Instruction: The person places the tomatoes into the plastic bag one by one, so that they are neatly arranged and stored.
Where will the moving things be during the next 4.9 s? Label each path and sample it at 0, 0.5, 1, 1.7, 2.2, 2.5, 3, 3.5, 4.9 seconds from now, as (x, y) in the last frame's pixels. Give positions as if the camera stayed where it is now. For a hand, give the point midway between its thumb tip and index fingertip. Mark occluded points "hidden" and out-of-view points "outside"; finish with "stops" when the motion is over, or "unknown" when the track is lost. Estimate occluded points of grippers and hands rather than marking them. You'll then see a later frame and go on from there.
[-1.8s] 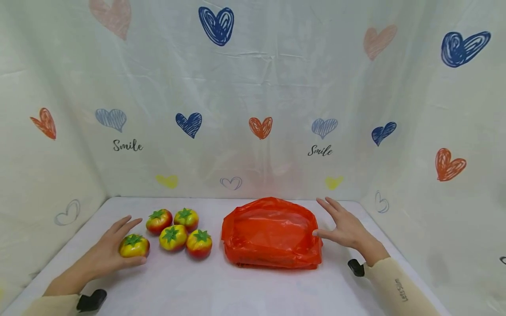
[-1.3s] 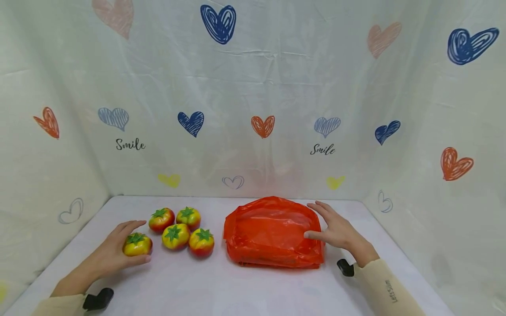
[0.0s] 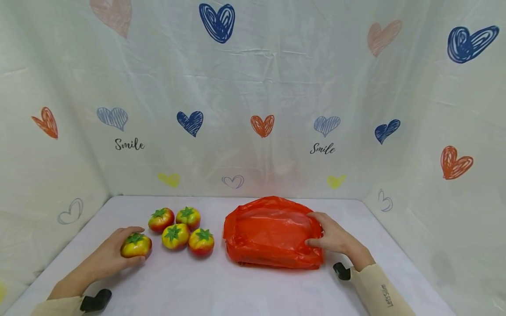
yellow-red tomato with green stem: (136, 247) (137, 245) (138, 245) (141, 243) (147, 241) (155, 241) (175, 234) (192, 233) (235, 228)
left hand: (139, 248) (140, 247) (140, 246) (144, 243) (151, 241) (158, 240) (177, 234) (195, 233) (240, 231)

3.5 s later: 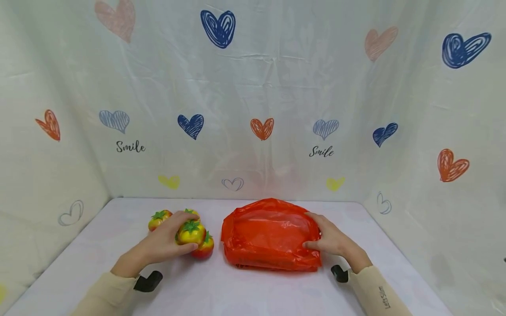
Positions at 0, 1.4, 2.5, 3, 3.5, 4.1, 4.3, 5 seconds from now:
yellow-red tomato with green stem: (191, 234) (235, 229) (273, 222) (286, 223) (290, 223) (294, 224) stops
left hand: (195, 235) (239, 232) (277, 227) (290, 227) (294, 226) stops

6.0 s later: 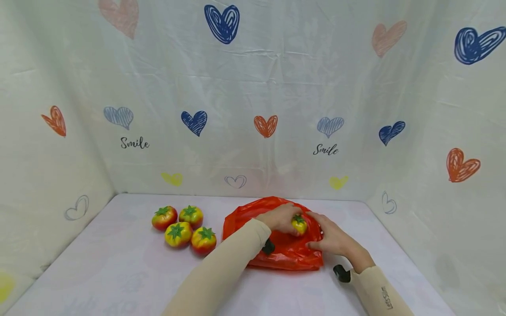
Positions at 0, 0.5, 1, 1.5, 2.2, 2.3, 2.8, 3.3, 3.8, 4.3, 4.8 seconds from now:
left hand: (300, 227) (294, 221) (285, 224) (268, 234) (238, 234) (233, 231) (212, 226) (192, 221) (178, 216) (165, 214) (159, 212)

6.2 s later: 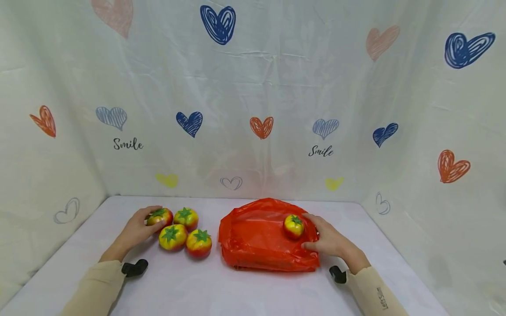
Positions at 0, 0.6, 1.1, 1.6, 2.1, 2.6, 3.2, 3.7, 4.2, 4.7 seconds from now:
yellow-red tomato with green stem: (160, 219) (160, 219) (158, 218) (162, 213) (168, 212) (179, 214) (191, 218) (201, 221) (213, 222) (230, 221)
left hand: (158, 217) (158, 217) (157, 215) (160, 211) (167, 210) (179, 213) (192, 219) (204, 222) (216, 224) (234, 225)

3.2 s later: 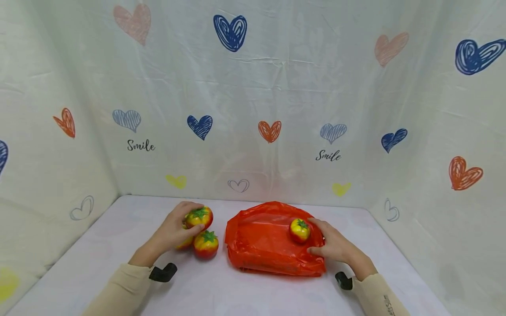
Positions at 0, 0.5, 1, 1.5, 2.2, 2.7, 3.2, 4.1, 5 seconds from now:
yellow-red tomato with green stem: (199, 218) (209, 221) (221, 222) (237, 222) (259, 221) (270, 216) (274, 218) (279, 222) (278, 224)
left hand: (200, 219) (211, 222) (223, 225) (241, 226) (264, 223) (274, 219) (279, 222) (284, 227) (283, 228)

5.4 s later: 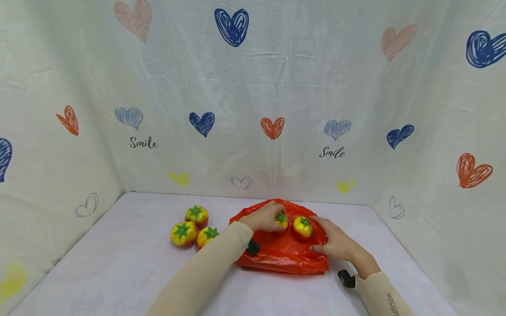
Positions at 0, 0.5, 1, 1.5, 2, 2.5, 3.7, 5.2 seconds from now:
left hand: (284, 225) (282, 221) (277, 219) (271, 221) (261, 230) (252, 235) (216, 234) (185, 232)

